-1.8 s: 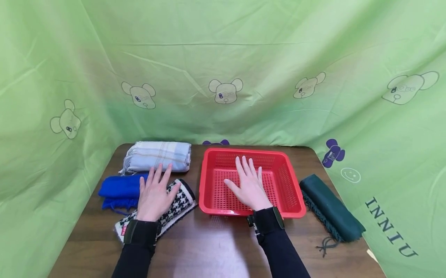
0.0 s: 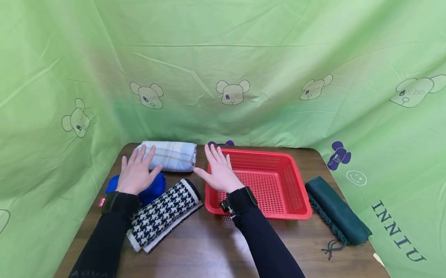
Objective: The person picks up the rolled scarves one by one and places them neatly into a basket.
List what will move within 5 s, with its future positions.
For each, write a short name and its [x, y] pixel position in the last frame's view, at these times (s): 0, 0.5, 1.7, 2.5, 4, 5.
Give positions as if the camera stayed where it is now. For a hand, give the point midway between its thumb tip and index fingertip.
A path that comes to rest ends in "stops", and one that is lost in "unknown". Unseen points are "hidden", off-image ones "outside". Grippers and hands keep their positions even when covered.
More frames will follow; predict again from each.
left hand: [160, 157] [157, 153] [150, 147] [149, 145] [129, 138] [131, 143]
right hand: [204, 157] [198, 152] [185, 143] [190, 140] [201, 139] [205, 149]

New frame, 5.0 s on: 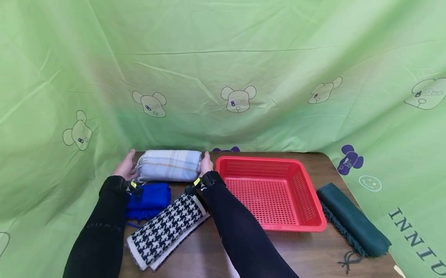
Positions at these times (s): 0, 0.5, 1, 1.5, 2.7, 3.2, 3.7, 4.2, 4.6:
light blue plaid rolled scarf: [170, 165] [170, 165] [171, 166] [172, 166] [173, 165] [172, 160] [172, 154] [172, 149] [178, 150]
left hand: [134, 153] [145, 159] [145, 160] [147, 162] [155, 167] [153, 159] [151, 153] [145, 149] [148, 151]
right hand: [211, 157] [208, 159] [202, 162] [200, 165] [198, 165] [201, 159] [202, 152] [205, 145] [214, 146]

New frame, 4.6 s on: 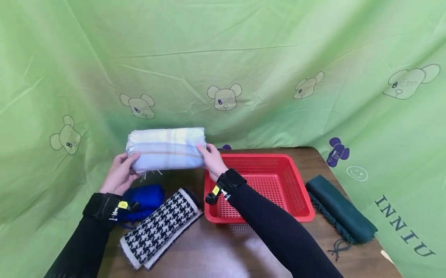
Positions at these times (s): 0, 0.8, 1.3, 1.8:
light blue plaid rolled scarf: [167, 149] [189, 155] [206, 158] [219, 160]
left hand: [138, 152] [159, 158] [176, 161] [190, 162]
right hand: [203, 145] [227, 152] [243, 157] [257, 159]

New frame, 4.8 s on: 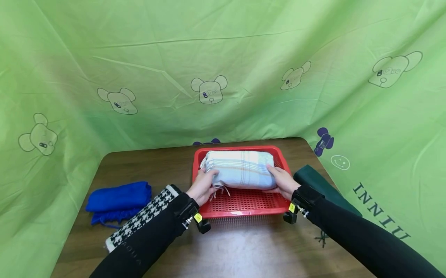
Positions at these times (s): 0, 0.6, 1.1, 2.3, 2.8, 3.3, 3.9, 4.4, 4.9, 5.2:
left hand: [216, 169] [217, 169] [217, 170] [216, 171] [215, 170] [215, 169] [211, 162] [206, 158] [200, 157] [194, 155]
right hand: [272, 167] [271, 165] [269, 165] [265, 166] [265, 166] [266, 163] [269, 156] [260, 150] [244, 150] [238, 149]

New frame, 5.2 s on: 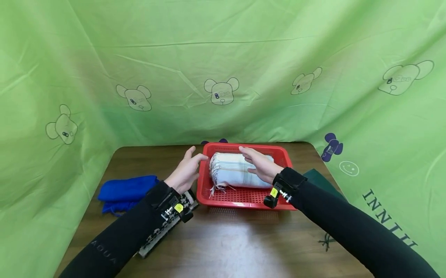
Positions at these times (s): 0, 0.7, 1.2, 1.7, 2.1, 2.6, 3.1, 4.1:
left hand: [204, 152] [188, 152] [179, 153] [165, 155] [151, 155] [137, 157] [118, 160] [101, 170]
right hand: [246, 149] [229, 148] [216, 149] [201, 150] [189, 151] [178, 151] [170, 152] [158, 157]

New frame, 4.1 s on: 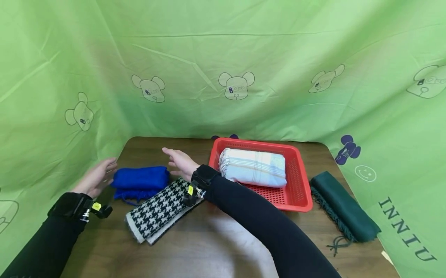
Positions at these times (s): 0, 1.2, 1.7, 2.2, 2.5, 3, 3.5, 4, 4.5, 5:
left hand: [115, 159] [116, 171] [122, 174] unknown
right hand: [170, 150] [171, 158] [168, 161] [167, 162] [163, 167] stops

